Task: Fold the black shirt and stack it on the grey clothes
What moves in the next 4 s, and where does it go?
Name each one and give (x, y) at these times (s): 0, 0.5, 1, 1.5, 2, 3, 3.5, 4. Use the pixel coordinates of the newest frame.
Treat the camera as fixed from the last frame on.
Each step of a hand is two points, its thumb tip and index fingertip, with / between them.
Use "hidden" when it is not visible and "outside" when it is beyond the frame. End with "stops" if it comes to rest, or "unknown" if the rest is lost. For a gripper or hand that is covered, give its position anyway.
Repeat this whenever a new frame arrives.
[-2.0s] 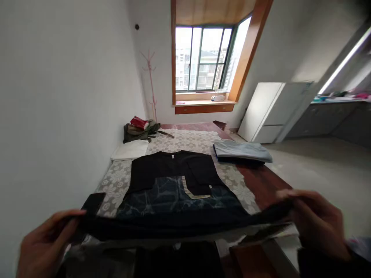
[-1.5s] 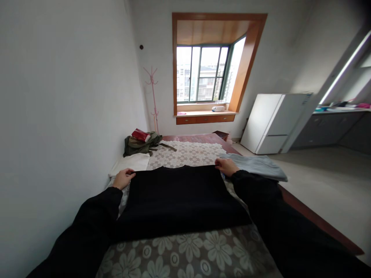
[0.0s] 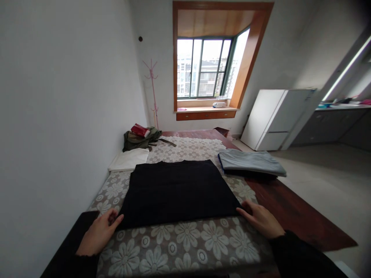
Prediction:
black shirt: (177, 192) (178, 194) (180, 205) (182, 214) (177, 191) (179, 193) (179, 192) (175, 193)
left hand: (122, 216)/(117, 224) (119, 222)/(113, 230) (111, 249)/(110, 240) (96, 251)/(98, 248) (128, 180)/(127, 179) (181, 193)/(180, 181) (148, 194)/(148, 183) (134, 198)/(128, 195)
right hand: (237, 209)/(243, 212) (244, 208)/(247, 209) (261, 233)/(254, 224) (276, 229)/(272, 226) (223, 168)/(221, 168) (182, 192)/(179, 180) (210, 184)/(209, 175) (212, 185)/(210, 176)

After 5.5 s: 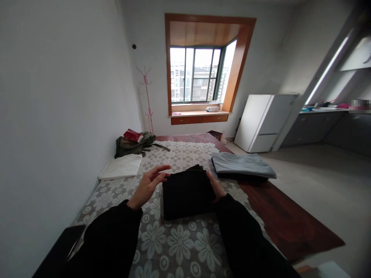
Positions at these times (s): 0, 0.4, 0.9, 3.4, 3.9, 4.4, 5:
black shirt: (187, 193) (192, 195) (191, 197) (226, 147) (235, 153) (238, 161) (234, 161)
left hand: (165, 174)/(169, 167) (176, 204)/(180, 193) (177, 207)/(176, 190) (174, 204)/(175, 193) (174, 205)/(175, 193) unknown

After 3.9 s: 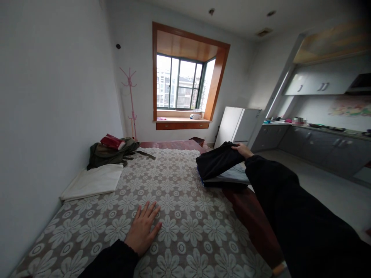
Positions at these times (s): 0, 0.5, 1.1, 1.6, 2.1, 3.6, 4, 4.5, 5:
black shirt: (219, 161) (222, 168) (218, 169) (211, 170) (222, 168) stops
white garment: (94, 181) (94, 181) (94, 181) (94, 181) (94, 181) (90, 182) (118, 197) (127, 205) (148, 257)
right hand: (230, 147)/(232, 147) (237, 162)/(236, 157) (217, 162)/(219, 159) (204, 158)/(205, 157) (199, 160)/(199, 162) (107, 180)/(108, 180) (143, 202)/(140, 202) (116, 205)/(120, 206) (214, 234)/(203, 222)

